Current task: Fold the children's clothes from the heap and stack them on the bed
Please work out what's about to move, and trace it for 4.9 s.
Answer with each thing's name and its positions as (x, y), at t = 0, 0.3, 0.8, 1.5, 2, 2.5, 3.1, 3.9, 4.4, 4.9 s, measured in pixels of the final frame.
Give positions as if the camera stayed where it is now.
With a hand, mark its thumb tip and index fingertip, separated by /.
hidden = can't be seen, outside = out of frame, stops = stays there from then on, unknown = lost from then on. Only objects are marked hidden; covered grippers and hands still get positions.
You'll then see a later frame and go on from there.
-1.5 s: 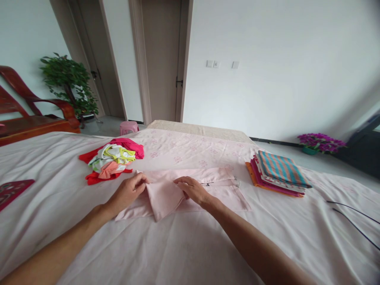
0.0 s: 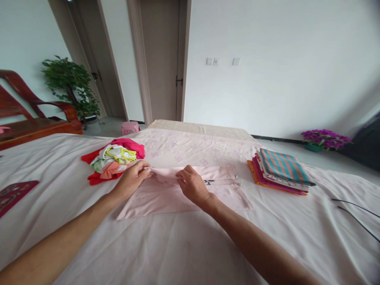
pale pink child's shirt: (177, 192) (175, 193) (184, 190) (191, 189) (192, 189) (192, 190) (189, 189) (178, 194) (171, 190) (170, 190)
left hand: (151, 170)/(151, 169) (147, 187)/(148, 189) (164, 200)/(169, 191) (173, 193)/(181, 193) (174, 190)/(180, 191) (175, 187)/(177, 189) (177, 190)/(174, 175) (131, 185)/(137, 175) (135, 178)/(141, 174) (131, 180)/(135, 181)
right hand: (181, 178)/(177, 178) (181, 187)/(179, 189) (213, 183)/(206, 181) (229, 181)/(222, 181) (232, 181)/(223, 180) (241, 184)/(230, 183) (204, 182)/(205, 171) (209, 184)/(207, 179) (173, 199)/(173, 200) (176, 199)/(171, 199)

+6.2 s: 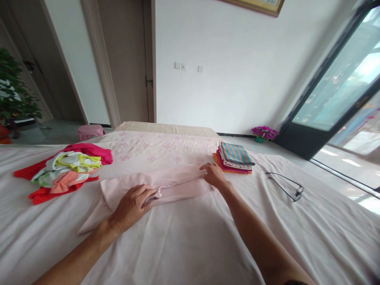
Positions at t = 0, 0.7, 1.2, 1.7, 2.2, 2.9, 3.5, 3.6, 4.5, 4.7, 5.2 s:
pale pink child's shirt: (166, 187) (164, 186) (165, 186) (165, 186) (166, 186) (175, 184) (177, 184) (177, 184) (173, 185) stops
left hand: (153, 202)/(157, 193) (144, 193)/(149, 191) (138, 194)/(147, 193) (145, 200)/(153, 196) (148, 199)/(154, 201) (170, 191)/(173, 179) (170, 192)/(174, 180) (170, 192)/(174, 181) (166, 188)/(168, 190) stops
right hand: (207, 174)/(200, 170) (207, 175)/(202, 176) (210, 180)/(202, 179) (196, 182)/(193, 172) (196, 183)/(193, 174) (200, 179)/(197, 175) (208, 177)/(205, 173) (212, 178)/(207, 173) (212, 177)/(207, 174) (210, 177)/(206, 175) (211, 180)/(208, 180)

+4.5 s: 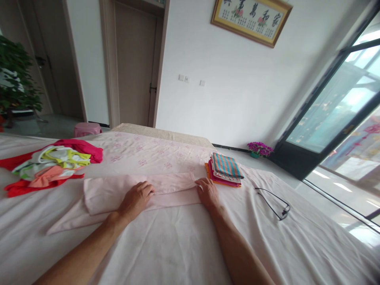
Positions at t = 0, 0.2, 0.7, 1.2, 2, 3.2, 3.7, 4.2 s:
pale pink child's shirt: (159, 191) (160, 191) (159, 192) (158, 191) (161, 187) (145, 184) (122, 188) (109, 195)
left hand: (151, 194)/(153, 195) (151, 193)/(153, 195) (152, 194)/(152, 197) (152, 186)/(153, 191) (151, 204)/(159, 194) (147, 206)/(156, 195) (142, 192)/(148, 179) (132, 180)/(135, 173)
right hand: (200, 187)/(195, 183) (198, 186)/(194, 184) (199, 189)/(195, 189) (190, 188)/(188, 177) (194, 184)/(192, 182) (190, 186)/(194, 186) (158, 178)/(160, 178) (142, 178)/(143, 183)

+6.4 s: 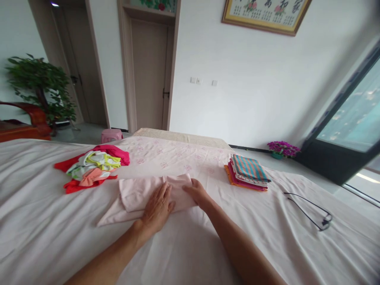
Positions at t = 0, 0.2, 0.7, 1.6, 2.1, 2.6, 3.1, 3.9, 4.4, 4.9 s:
pale pink child's shirt: (147, 194) (158, 193) (187, 188) (169, 189) (168, 191) (167, 188) (171, 191) stops
left hand: (172, 201)/(172, 187) (183, 200)/(181, 186) (192, 185)/(195, 183) (166, 181)/(165, 183) (165, 177)/(162, 178) (161, 177)/(158, 173) (161, 181)/(165, 171) (167, 188)/(166, 179) (167, 189)/(165, 179) (160, 189)/(160, 179)
right hand: (183, 187)/(184, 184) (194, 184)/(192, 183) unknown

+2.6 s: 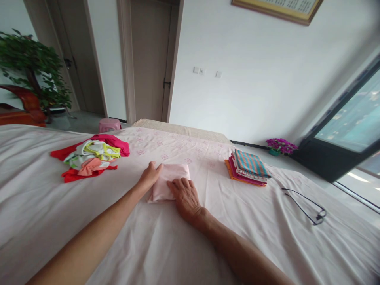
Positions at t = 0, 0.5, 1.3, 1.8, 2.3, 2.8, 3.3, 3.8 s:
left hand: (162, 168)/(159, 165) (162, 172)/(166, 163) (169, 180)/(167, 171) (168, 180)/(166, 171) (161, 181)/(161, 171) (156, 181)/(159, 172) stops
right hand: (173, 191)/(167, 183) (181, 183)/(176, 172) (180, 179)/(181, 169) (177, 178)/(180, 169) (182, 182)/(184, 172) (183, 182)/(184, 172) (182, 181)/(184, 172) (185, 180)/(187, 178)

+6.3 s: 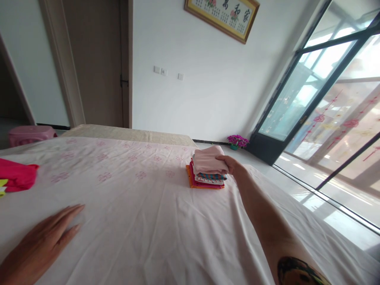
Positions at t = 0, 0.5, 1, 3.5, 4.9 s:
hot pink garment: (17, 174) (17, 174) (17, 174) (17, 174) (59, 152)
right hand: (216, 159)/(213, 160) (218, 159)/(218, 159) (201, 173)/(199, 159) (194, 157)/(192, 154) (153, 206)/(153, 194)

